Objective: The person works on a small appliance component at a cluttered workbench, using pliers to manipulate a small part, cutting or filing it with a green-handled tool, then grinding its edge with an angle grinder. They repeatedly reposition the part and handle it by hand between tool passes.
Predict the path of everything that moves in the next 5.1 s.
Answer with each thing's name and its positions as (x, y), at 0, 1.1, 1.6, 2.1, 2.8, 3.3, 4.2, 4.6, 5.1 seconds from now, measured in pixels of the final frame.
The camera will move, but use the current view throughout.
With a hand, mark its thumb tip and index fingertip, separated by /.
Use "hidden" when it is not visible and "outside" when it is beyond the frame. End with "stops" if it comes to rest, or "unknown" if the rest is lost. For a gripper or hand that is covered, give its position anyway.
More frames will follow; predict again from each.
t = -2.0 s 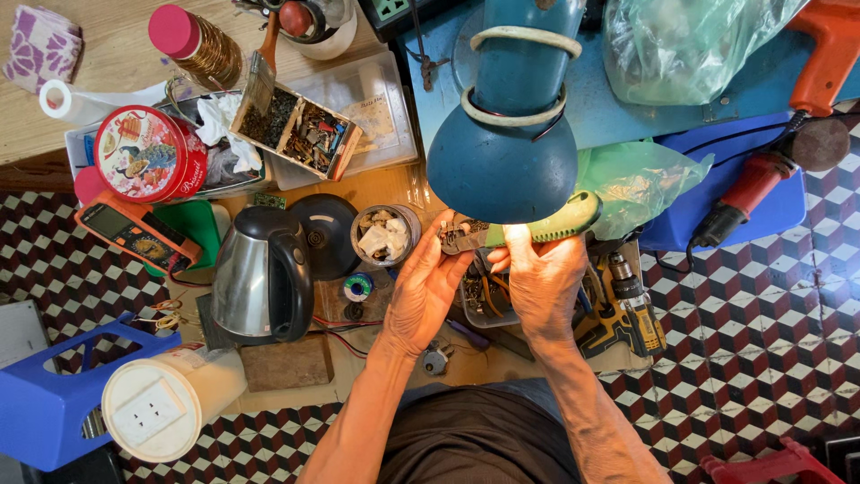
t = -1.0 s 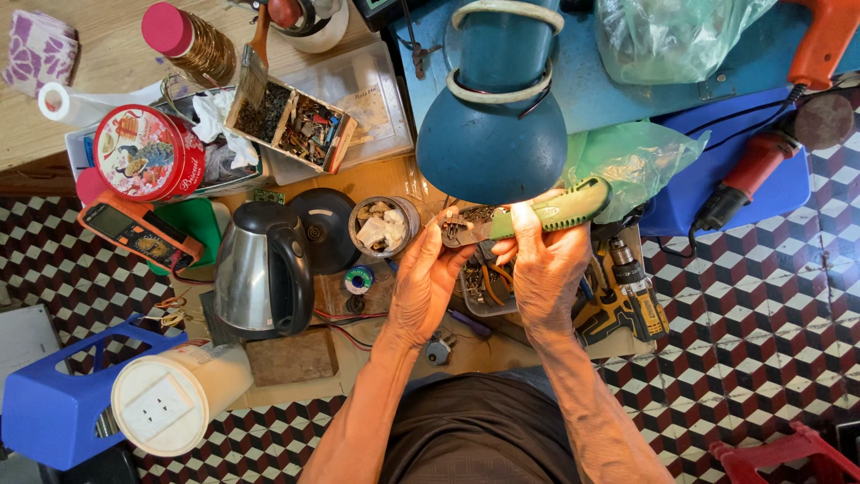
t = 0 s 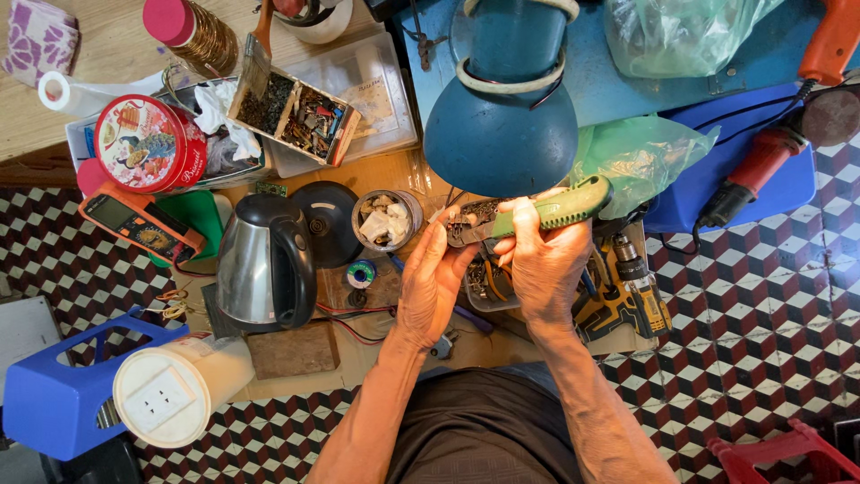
green-handled utility knife: (540, 214) (543, 203) (539, 206) (547, 229) (540, 231) (537, 234) (542, 224) stops
left hand: (436, 228)/(457, 209) (436, 228)/(458, 209) (439, 228)/(471, 220) (438, 234)/(458, 211) stops
right hand: (523, 201)/(522, 204) (523, 194)/(533, 189) (514, 201)/(524, 193) (534, 213)/(526, 214) (525, 214)/(522, 215) (520, 215)/(515, 218) (527, 206)/(520, 211) (533, 210)/(529, 214) (534, 205)/(527, 210)

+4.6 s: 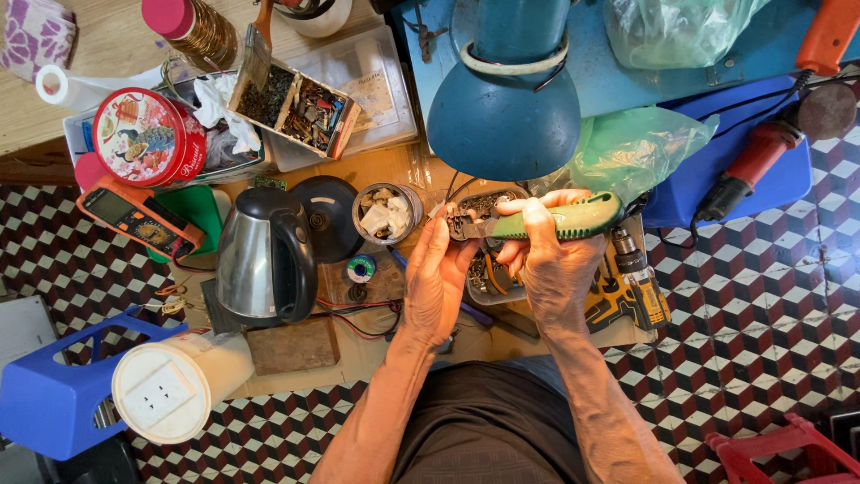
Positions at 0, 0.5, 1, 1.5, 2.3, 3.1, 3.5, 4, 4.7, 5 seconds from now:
green-handled utility knife: (548, 221) (549, 215) (571, 233) (564, 222) (565, 217) (561, 221) (555, 217) (552, 224) (585, 215) (589, 222)
left hand: (437, 223)/(455, 204) (437, 223)/(460, 202) (446, 207)/(476, 199) (447, 205)/(468, 188) (451, 206)/(474, 190) (448, 215)/(469, 200) (442, 213)/(461, 197) (446, 214)/(467, 201) (446, 204)/(469, 192) (444, 207)/(473, 203)
right hand: (534, 202)/(530, 205) (535, 197)/(527, 202) (556, 210)/(560, 209) (557, 199)/(555, 203) (549, 194)/(543, 200) (545, 200)/(537, 205) (538, 197)/(531, 202) (533, 202)/(527, 205) (564, 191)/(577, 189) (567, 198)/(576, 197)

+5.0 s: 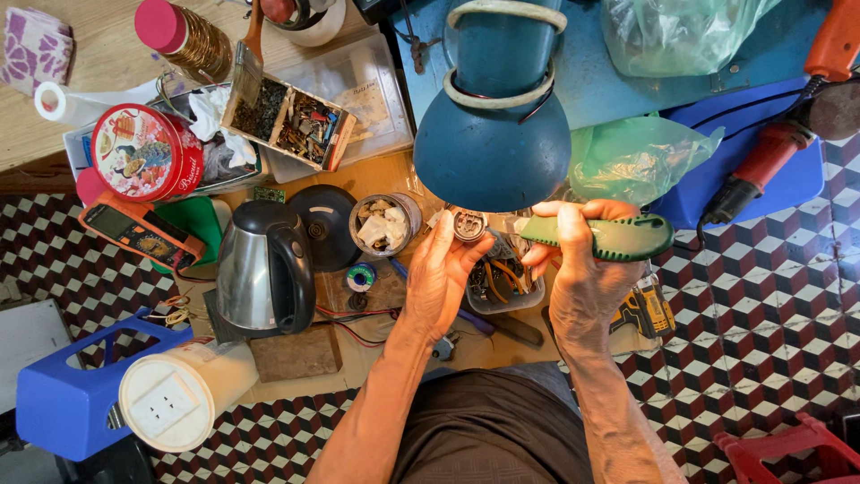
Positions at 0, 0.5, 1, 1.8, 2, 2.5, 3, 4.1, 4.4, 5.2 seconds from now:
green-handled utility knife: (589, 235) (579, 234) (577, 231) (554, 226) (555, 228) (558, 228) (559, 228) (560, 230) (560, 225) (553, 226)
left hand: (442, 217)/(472, 212) (437, 219)/(469, 213) (437, 220)/(462, 207) (440, 224)/(456, 205) (444, 228)/(458, 205) stops
right hand: (566, 211)/(575, 209) (559, 209)/(562, 212) (556, 205)/(553, 213) (549, 202)/(536, 211) (554, 203)/(542, 212) (551, 200)/(536, 211) (549, 201)/(535, 211) (547, 202)/(546, 208) (550, 198)/(537, 210) (540, 198)/(522, 210)

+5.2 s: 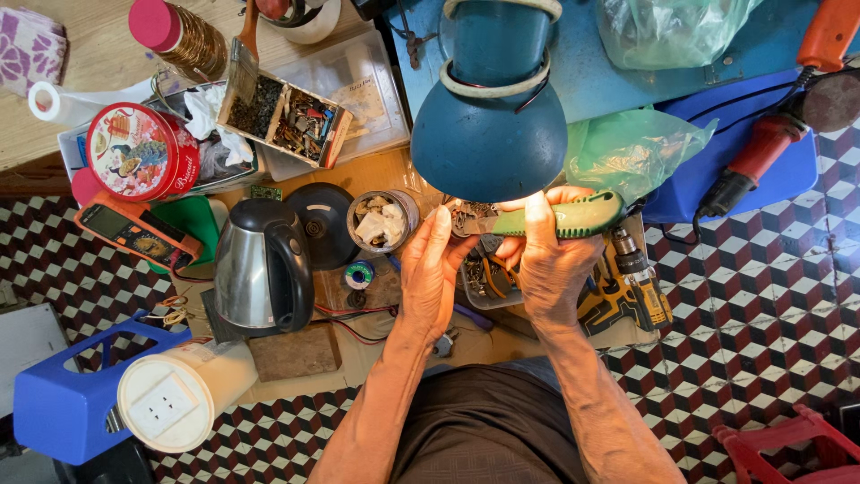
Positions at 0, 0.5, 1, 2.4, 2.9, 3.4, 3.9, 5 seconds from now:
green-handled utility knife: (548, 218) (550, 218) (550, 215) (541, 269) (546, 270) (546, 270) hidden hidden
small round kettle connector with metal contacts: (464, 218) (466, 218) (462, 217) (388, 227) (360, 334) (369, 322) (429, 249) (491, 208)
tiny metal contact piece: hidden hidden hidden hidden hidden hidden (479, 232) (509, 206)
left hand: (438, 216)/(461, 202) (442, 216)/(462, 201) (440, 212)/(463, 203) (360, 220)/(389, 213) (340, 333)/(355, 314) (362, 323)/(368, 304) (407, 247)/(433, 223) (470, 200)/(492, 186)
right hand: (536, 192)/(518, 204) (537, 193)/(523, 207) (537, 193)/(532, 199) (559, 285)/(558, 246) (417, 291)/(417, 282) (398, 261)/(387, 250) (490, 239)/(486, 238) (525, 205)/(517, 200)

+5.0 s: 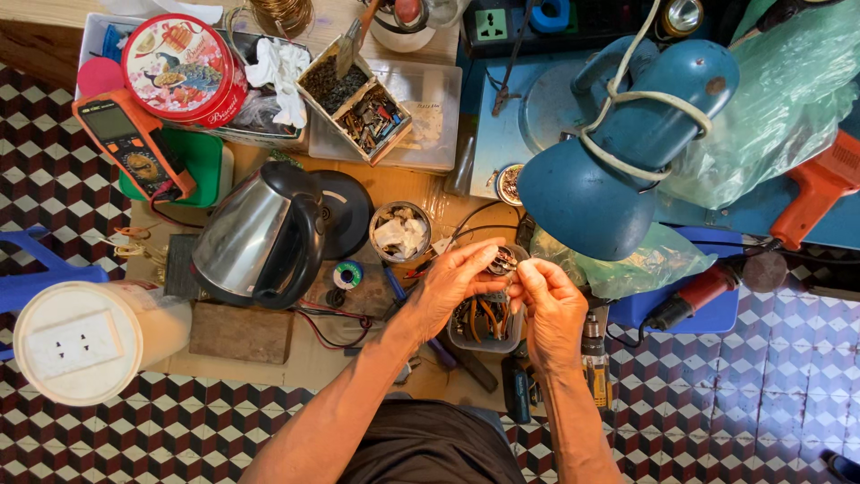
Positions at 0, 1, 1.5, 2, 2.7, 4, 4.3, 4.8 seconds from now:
left hand: (489, 247)/(504, 242) (493, 264)/(496, 240) (483, 263)/(494, 241) (476, 263)/(494, 246) (489, 276)/(497, 247) (475, 270)/(494, 251) (477, 269)/(495, 253) (484, 258)/(501, 252)
right hand: (529, 269)/(521, 262) (516, 276)/(509, 274) (515, 280)/(511, 277) (510, 278)/(505, 277) (512, 278)/(509, 272) (510, 277)/(512, 271) (512, 278)/(513, 273) (518, 278)/(519, 272)

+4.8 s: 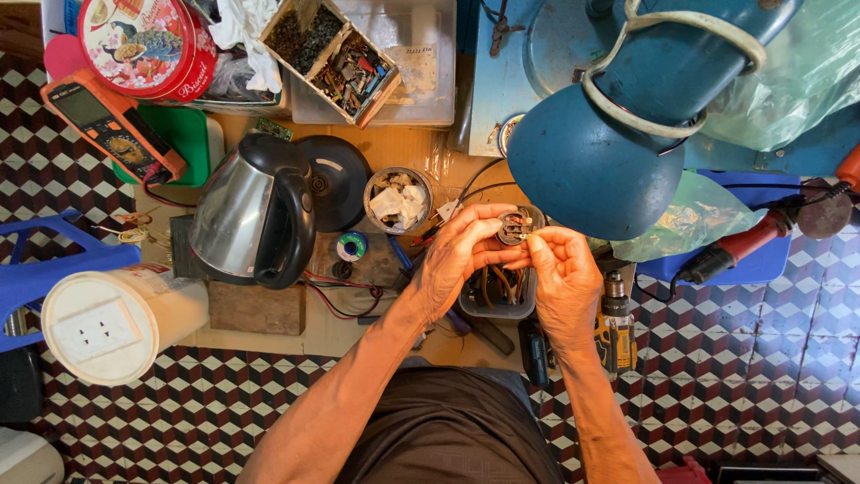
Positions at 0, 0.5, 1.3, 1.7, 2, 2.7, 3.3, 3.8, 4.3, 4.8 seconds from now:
small round kettle connector with metal contacts: (513, 227) (511, 231) (506, 234) (501, 224) (486, 222) hidden hidden hidden (480, 221) (483, 222)
left hand: (492, 221)/(513, 212) (490, 225)/(512, 214) (486, 226)/(508, 219) (481, 217)/(501, 211) (476, 205)/(488, 201) (468, 208)/(478, 206) (474, 211)/(484, 209) (475, 215)/(485, 210) (476, 227)/(486, 207) (472, 219)/(487, 202)
right hand: (533, 240)/(534, 232) (531, 242)/(530, 237) (528, 246)/(526, 240) (525, 232)/(519, 223) (528, 222)/(519, 217) (524, 227)/(519, 219) (523, 233)/(519, 222) (523, 235)/(516, 225) (518, 228)/(510, 229) (512, 224)/(506, 219)

